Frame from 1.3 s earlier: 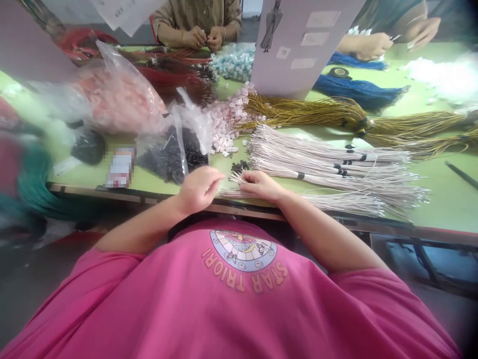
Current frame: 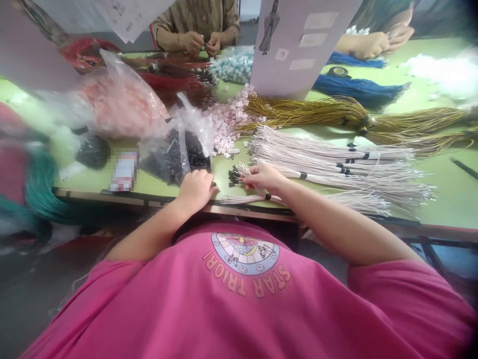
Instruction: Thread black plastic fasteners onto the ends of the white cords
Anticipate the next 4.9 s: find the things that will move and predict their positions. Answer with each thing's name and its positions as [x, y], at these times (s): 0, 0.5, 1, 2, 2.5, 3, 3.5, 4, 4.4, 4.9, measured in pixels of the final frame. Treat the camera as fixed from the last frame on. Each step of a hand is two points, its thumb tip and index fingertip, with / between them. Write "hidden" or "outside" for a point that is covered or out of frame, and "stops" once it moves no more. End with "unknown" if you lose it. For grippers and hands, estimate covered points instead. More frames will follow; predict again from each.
left hand: [217, 187]/[212, 182] [234, 178]/[236, 175] [237, 178]/[236, 175] unknown
right hand: [241, 182]/[244, 184] [245, 178]/[250, 183] [245, 178]/[250, 183] [246, 179]/[250, 181] [246, 177]/[253, 182] [247, 177]/[253, 182] [247, 177]/[252, 182] [246, 178]/[247, 184] [244, 174]/[250, 182] [247, 175]/[251, 180]

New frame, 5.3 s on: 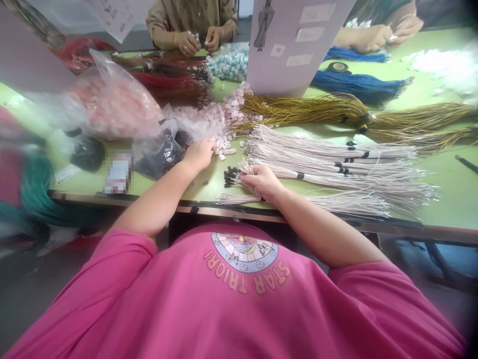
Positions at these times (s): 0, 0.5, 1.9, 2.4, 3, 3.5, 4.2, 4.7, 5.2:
clear plastic bag of black fasteners: [167, 147] [167, 147] [167, 147] [169, 139] [169, 133] [158, 124] [145, 119] stops
left hand: [213, 151]/[215, 153] [230, 165]/[230, 172] [234, 181]/[235, 182] unknown

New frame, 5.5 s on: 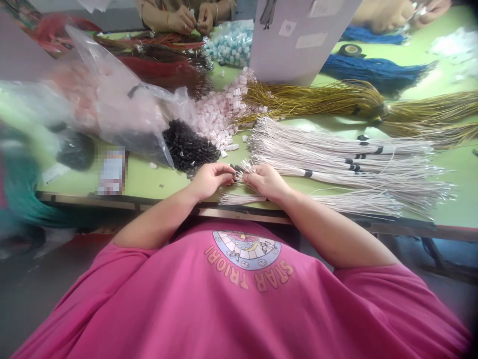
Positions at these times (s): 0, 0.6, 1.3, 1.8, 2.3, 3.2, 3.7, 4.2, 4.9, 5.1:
left hand: [236, 176]/[235, 174] [236, 181]/[237, 176] [190, 166]/[190, 162] [192, 163]/[194, 164] [234, 173]/[236, 171] [235, 177]/[236, 174] [236, 180]/[238, 179] [196, 168]/[196, 166] [235, 169]/[233, 173] [237, 176]/[234, 172]

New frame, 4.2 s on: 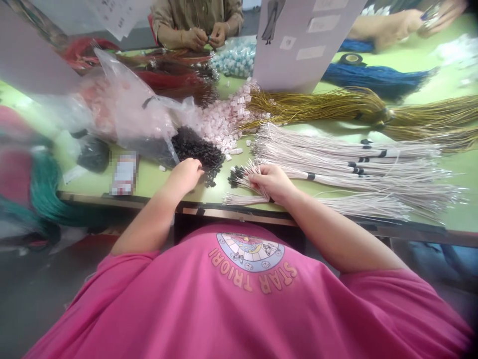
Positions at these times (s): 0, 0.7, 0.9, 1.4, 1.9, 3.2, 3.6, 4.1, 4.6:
left hand: [202, 171]/[202, 169] [239, 171]/[237, 175] [241, 178]/[238, 174] [240, 177]/[238, 173] [242, 179]/[241, 176] [214, 173]/[212, 170] [240, 179]/[240, 176] stops

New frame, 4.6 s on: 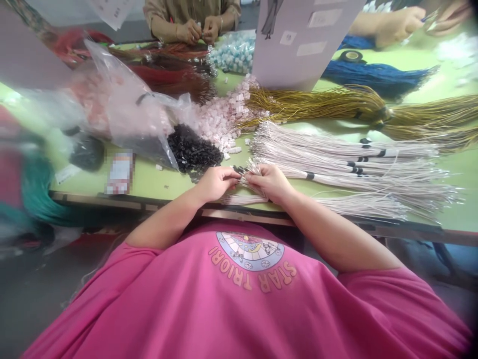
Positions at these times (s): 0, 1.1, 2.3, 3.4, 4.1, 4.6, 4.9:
left hand: [237, 181]/[241, 179] [203, 169]/[208, 164] [239, 180]/[241, 177] [195, 174]/[196, 174] [240, 175]/[240, 175] stops

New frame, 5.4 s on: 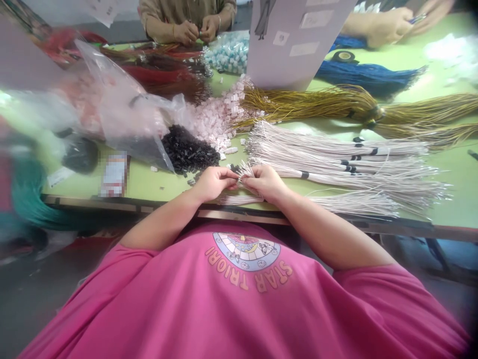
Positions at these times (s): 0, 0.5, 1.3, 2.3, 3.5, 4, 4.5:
left hand: [238, 181]/[238, 178] [222, 179]/[227, 176] [220, 178]/[220, 176] [230, 182]/[234, 180] [211, 175]/[214, 170] [234, 174]/[232, 173] [238, 180]/[236, 178]

